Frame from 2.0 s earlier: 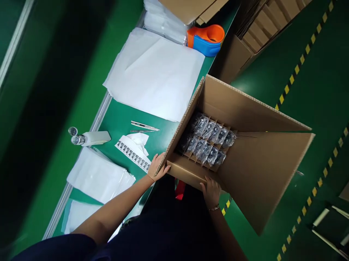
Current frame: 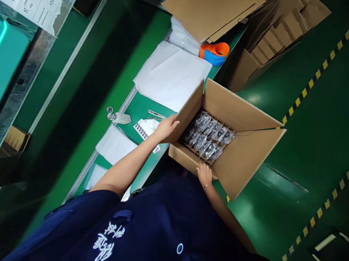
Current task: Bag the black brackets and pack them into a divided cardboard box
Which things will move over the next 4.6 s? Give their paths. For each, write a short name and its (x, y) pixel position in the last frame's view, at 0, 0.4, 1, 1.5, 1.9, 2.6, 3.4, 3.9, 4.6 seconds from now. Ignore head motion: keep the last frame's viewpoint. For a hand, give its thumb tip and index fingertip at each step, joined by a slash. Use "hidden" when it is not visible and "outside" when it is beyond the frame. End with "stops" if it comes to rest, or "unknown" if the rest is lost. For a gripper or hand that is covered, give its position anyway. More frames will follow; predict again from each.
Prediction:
open cardboard box: (218, 136) (213, 132) (211, 134) (210, 131) (211, 133) (210, 132) (212, 134) (215, 133) (212, 132)
left hand: (179, 123)/(179, 118) (165, 112)/(165, 114) (165, 113)/(165, 114) (165, 114)/(163, 114) (166, 116)/(163, 118) (167, 117)/(163, 120) (169, 116)/(167, 119) (170, 116)/(169, 120) (170, 116)/(170, 119)

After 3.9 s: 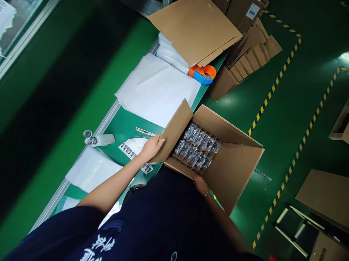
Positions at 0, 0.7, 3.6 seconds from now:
open cardboard box: (206, 149) (204, 149) (190, 141)
left hand: (164, 139)/(163, 141) (164, 138)/(163, 140) (174, 161)/(176, 156)
right hand: (192, 182)/(191, 179) (189, 178)/(190, 176) (247, 220)/(245, 218)

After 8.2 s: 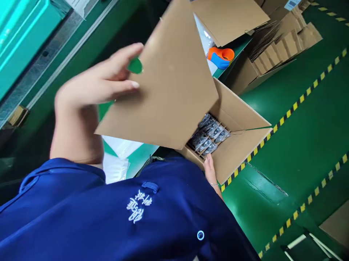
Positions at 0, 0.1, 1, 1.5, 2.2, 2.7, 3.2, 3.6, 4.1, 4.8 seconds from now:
open cardboard box: (224, 132) (235, 138) (211, 136) stops
right hand: (205, 159)/(207, 154) (210, 155)/(214, 151) (194, 146)/(198, 140) (190, 153)/(193, 143) (200, 153)/(210, 146) (208, 136)/(217, 129) (223, 119)/(225, 119) (173, 85)/(173, 86) (163, 90)/(165, 88) (166, 84)/(167, 88)

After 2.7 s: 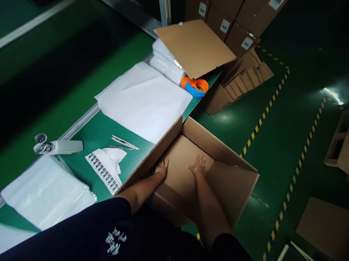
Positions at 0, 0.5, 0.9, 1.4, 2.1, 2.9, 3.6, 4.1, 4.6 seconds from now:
notched cardboard sheet: (183, 165) (176, 176) stops
white foam sheet: (145, 100) (145, 100) (145, 100) (146, 101) (142, 100) (146, 101) (143, 100) (184, 96) (208, 228)
left hand: (165, 171)/(167, 161) (170, 215)/(182, 201) (124, 157)/(133, 155) (116, 144)/(122, 144) (112, 108)/(116, 110) (116, 108)/(119, 111) (118, 112)/(118, 113) (85, 112)/(83, 108) (146, 134)/(147, 124)
right hand: (188, 167)/(198, 156) (202, 155)/(204, 152) (137, 120)/(139, 120) (128, 120)/(132, 117) (132, 114)/(134, 118) (132, 115)/(133, 118) (126, 107)/(128, 111) (178, 99)/(194, 73) (210, 245)/(202, 221)

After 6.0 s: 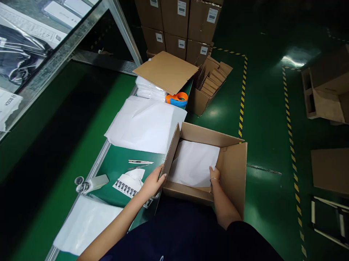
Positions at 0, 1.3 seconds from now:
open cardboard box: (202, 167) (206, 186)
white foam sheet: (195, 164) (224, 188)
left hand: (165, 174)/(167, 164) (249, 182)/(238, 172)
right hand: (210, 164)/(211, 164) (328, 204)/(306, 192)

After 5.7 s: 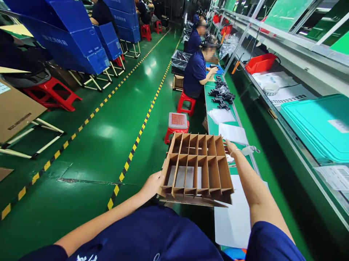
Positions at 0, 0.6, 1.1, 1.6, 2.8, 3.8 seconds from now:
cardboard divider grid: (196, 165) (193, 166) (192, 172) (194, 171) (193, 171) (190, 173)
left hand: (163, 176)/(168, 176) (168, 186)/(169, 181) (164, 184)/(167, 170) (176, 193)/(177, 181) (183, 187)/(189, 178) (186, 168)/(186, 160)

